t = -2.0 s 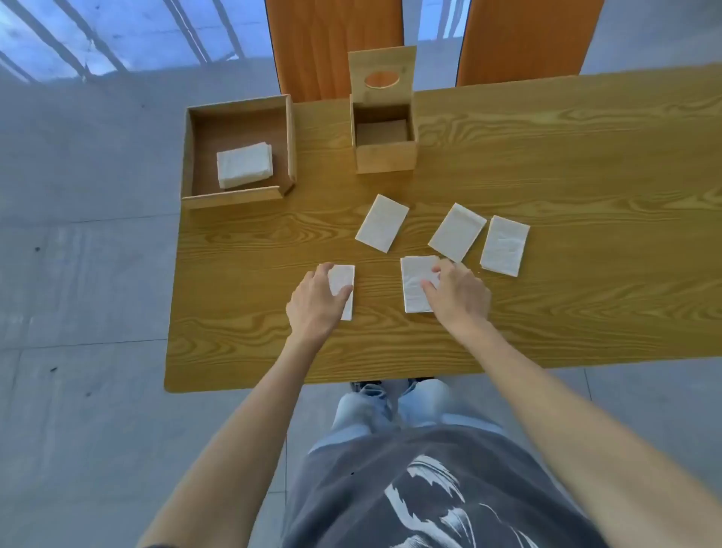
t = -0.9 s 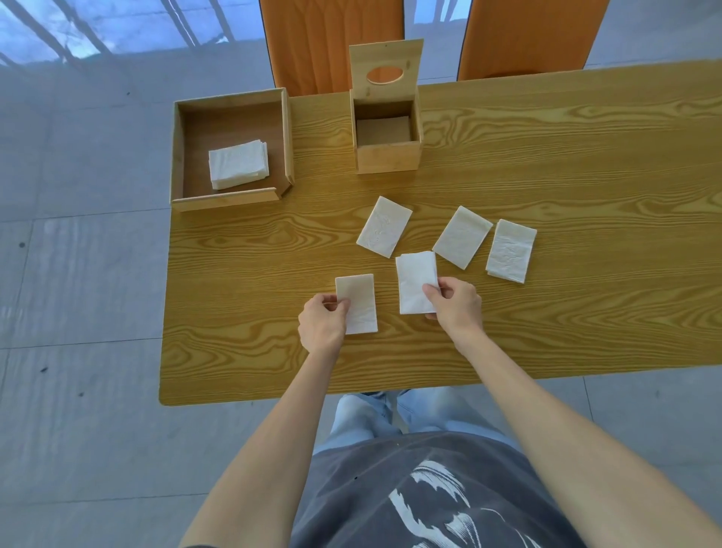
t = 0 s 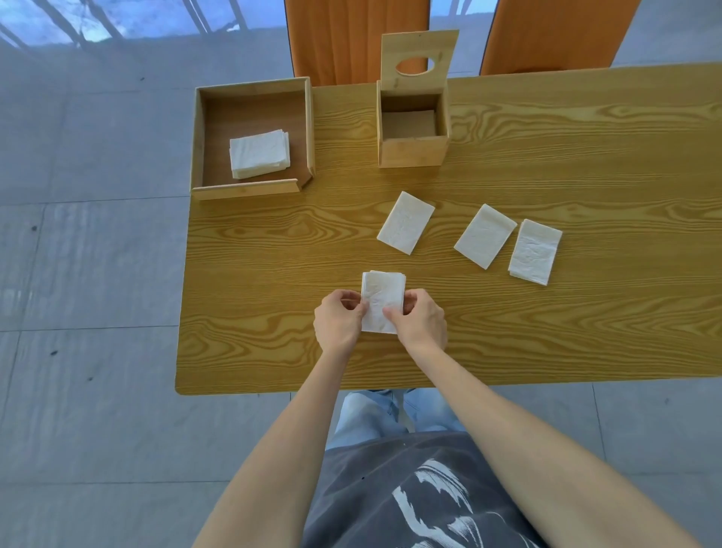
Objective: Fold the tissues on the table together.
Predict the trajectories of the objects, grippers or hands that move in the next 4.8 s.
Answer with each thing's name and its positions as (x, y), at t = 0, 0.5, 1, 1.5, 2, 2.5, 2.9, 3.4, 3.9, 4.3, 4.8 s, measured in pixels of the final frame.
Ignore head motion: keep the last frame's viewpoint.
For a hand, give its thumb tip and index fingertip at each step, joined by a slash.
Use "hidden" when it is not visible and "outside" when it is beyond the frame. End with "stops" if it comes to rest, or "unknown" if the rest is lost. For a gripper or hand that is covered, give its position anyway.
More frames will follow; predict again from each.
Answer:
white folded tissue: (406, 223) (406, 223) (406, 223) (405, 220) (403, 251) (384, 293) (389, 291) (402, 277) (403, 275) (402, 275) hidden
white folded tissue: (485, 236) (485, 236) (485, 236) (485, 236) (485, 236) (485, 236) (485, 236) (485, 236) (480, 231) (462, 225) (412, 275)
left hand: (367, 300)/(360, 299) (369, 297)/(358, 294) (367, 294)/(356, 291) (370, 295)/(359, 293) (369, 294)/(361, 294) (362, 293)/(361, 295) (379, 294)/(369, 289) (390, 279)/(381, 274) stops
right hand: (388, 305)/(403, 299) (403, 268)/(415, 268) (404, 229)/(425, 236) (409, 234)/(417, 234) (413, 267)/(417, 264) (393, 305)/(399, 304) (415, 286)/(427, 283) (480, 241)/(499, 250) (477, 245)/(481, 250) (469, 243)/(474, 241) (422, 290)/(430, 287)

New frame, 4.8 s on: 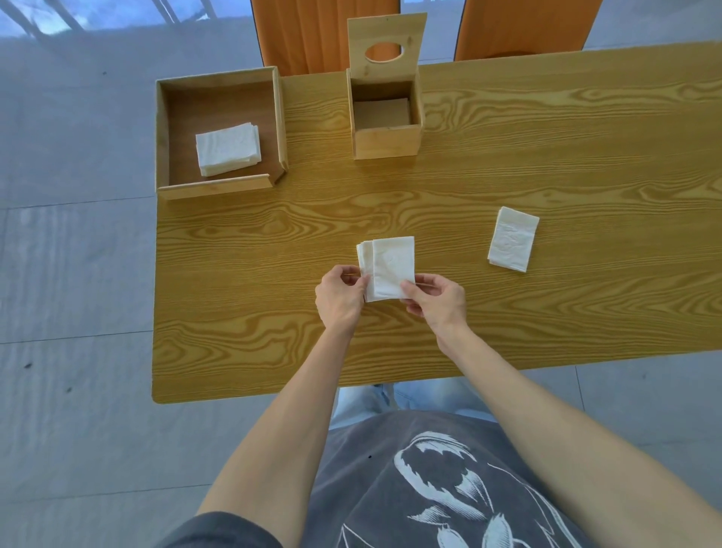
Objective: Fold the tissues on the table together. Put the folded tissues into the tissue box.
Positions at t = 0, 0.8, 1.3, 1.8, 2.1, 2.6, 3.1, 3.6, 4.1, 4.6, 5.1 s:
white folded tissue: (393, 268) (393, 271) (411, 265) (411, 266) (411, 266) hidden hidden hidden hidden hidden hidden
white folded tissue: (513, 238) (513, 238) (513, 238) (503, 235) (464, 228) (411, 268) (410, 268) (405, 268) (391, 258) (398, 279) (401, 220)
left hand: (367, 273)/(361, 272) (377, 277)/(366, 271) (396, 271)/(384, 265) (397, 270)/(384, 265) (397, 270)/(385, 266) (392, 273)/(384, 269) (396, 278)/(386, 271) (397, 284)/(386, 274) (389, 283)/(353, 234) (385, 286)/(386, 271) (386, 221)/(376, 216)
right hand: (403, 283)/(411, 279) (451, 253)/(456, 257) (514, 244)/(530, 256) (505, 253)/(519, 250) (465, 248)/(479, 234) (422, 286)/(430, 270) (423, 274)/(432, 270) (404, 272)/(422, 274) (406, 271)/(410, 250) (415, 288)/(418, 259) (425, 228)/(425, 221)

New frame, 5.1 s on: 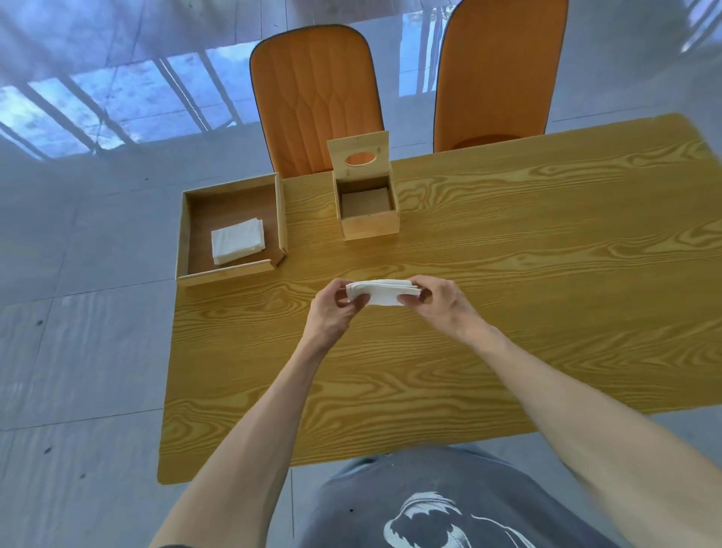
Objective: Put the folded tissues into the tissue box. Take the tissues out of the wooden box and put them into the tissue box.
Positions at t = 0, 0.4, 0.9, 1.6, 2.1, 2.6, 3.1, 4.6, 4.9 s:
white folded tissue: (384, 293) (375, 201) (367, 194) (366, 196) (368, 192) (368, 192) (368, 192) (368, 192) hidden
stack of white tissues: (238, 241) (238, 241) (238, 241) (238, 241) (238, 241) (238, 241) (238, 238) (305, 209) (352, 196)
left hand: (369, 295)/(361, 290) (356, 206)/(350, 197) (343, 203)/(339, 195) (345, 186)/(338, 191) (331, 181)/(323, 185) (269, 214)/(264, 220) (219, 221)/(200, 224) (289, 203)/(294, 200) (337, 188)/(335, 186)
right hand: (404, 298)/(405, 292) (396, 202)/(397, 195) (387, 196)/(385, 187) (380, 179)/(390, 181) (386, 171)/(407, 163) (337, 189)/(340, 186) (250, 219)/(264, 222) (312, 197)/(323, 197) (369, 189)/(376, 189)

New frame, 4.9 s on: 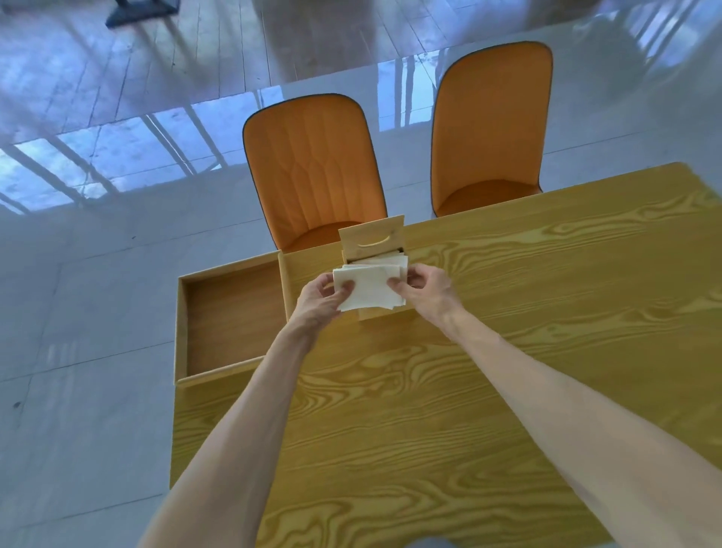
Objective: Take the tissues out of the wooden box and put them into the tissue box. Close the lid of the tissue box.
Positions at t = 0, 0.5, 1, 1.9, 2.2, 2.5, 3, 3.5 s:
stack of white tissues: (369, 286) (380, 275) (381, 278) (381, 275) (381, 275) (381, 275) hidden hidden
wooden tissue box lid with oval hole: (372, 238) (372, 238) (372, 238) (372, 238) (374, 239) (375, 247) (378, 270) (379, 272)
left hand: (353, 282)/(350, 277) (357, 260)/(350, 263) (362, 270)/(336, 260) (318, 226)/(323, 231) (339, 219)/(340, 228) (346, 244)/(346, 246) (355, 292)/(345, 290) (357, 296)/(347, 291)
right hand: (389, 281)/(394, 276) (399, 253)/(405, 260) (400, 259)/(414, 249) (420, 202)/(419, 211) (400, 200)/(401, 218) (405, 228)/(405, 233) (412, 278)/(421, 272) (412, 282)/(419, 277)

